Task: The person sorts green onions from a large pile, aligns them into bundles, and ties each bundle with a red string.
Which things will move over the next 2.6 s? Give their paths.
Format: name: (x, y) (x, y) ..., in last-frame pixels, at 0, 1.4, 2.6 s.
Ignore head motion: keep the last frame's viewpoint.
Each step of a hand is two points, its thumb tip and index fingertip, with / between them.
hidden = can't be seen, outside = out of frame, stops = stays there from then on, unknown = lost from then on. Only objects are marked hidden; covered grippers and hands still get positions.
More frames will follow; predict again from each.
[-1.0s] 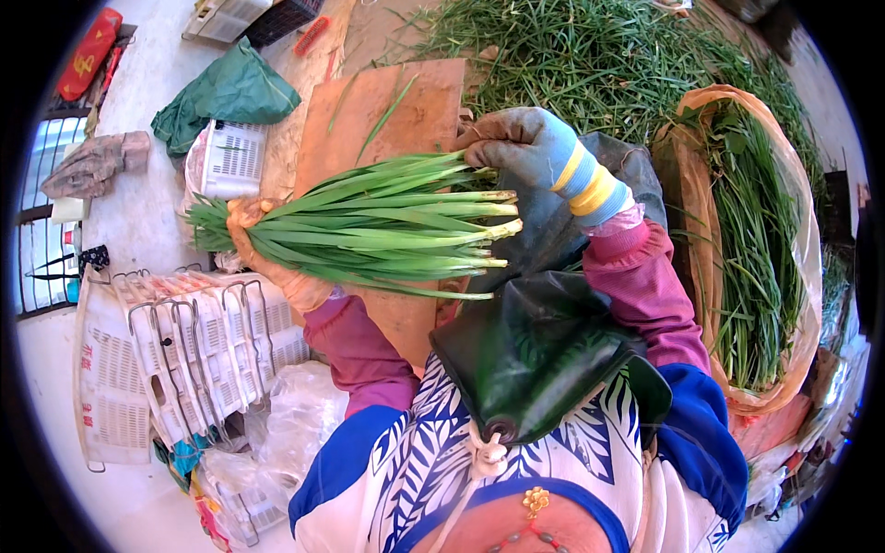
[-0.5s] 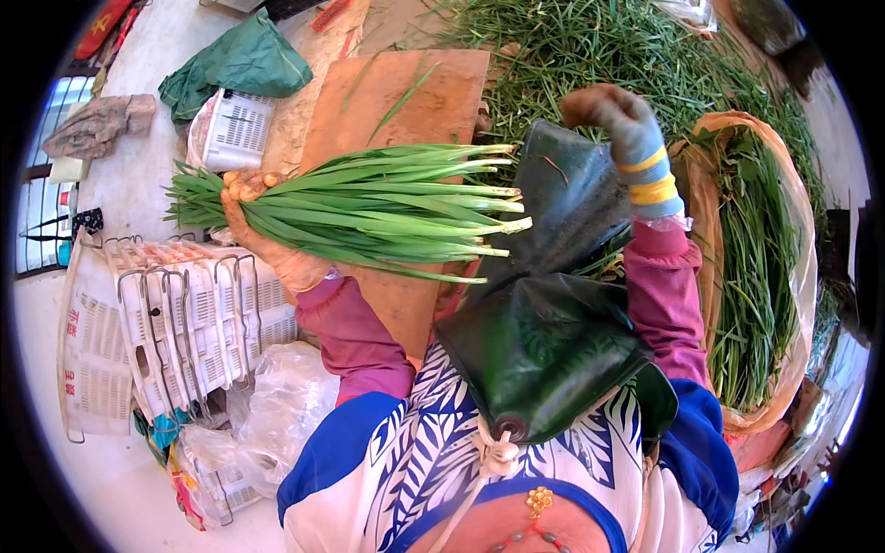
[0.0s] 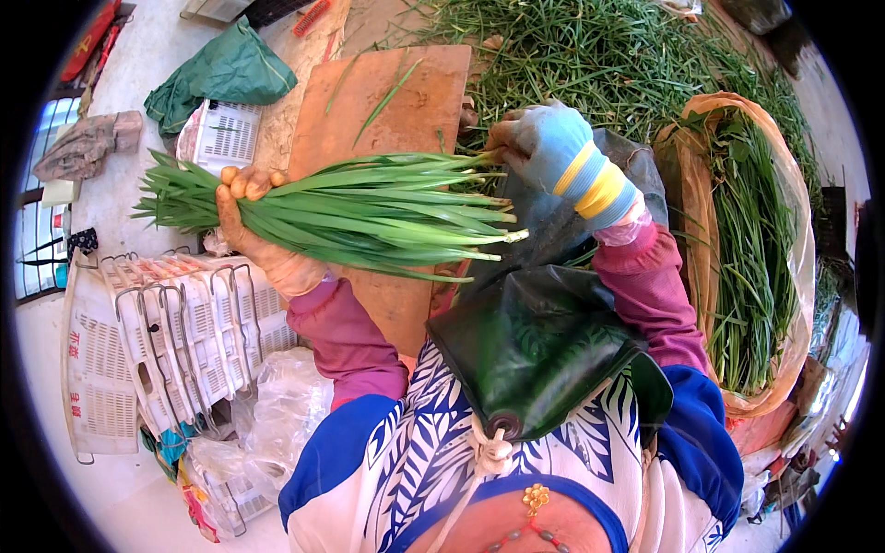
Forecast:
bunch of green onions: (339, 212) (471, 147) (436, 114)
left hand: (222, 195)/(226, 182) (351, 188)/(391, 150) (476, 168)/(489, 176)
right hand: (511, 146)/(503, 142) (482, 68)/(441, 70) (492, 146)/(489, 141)

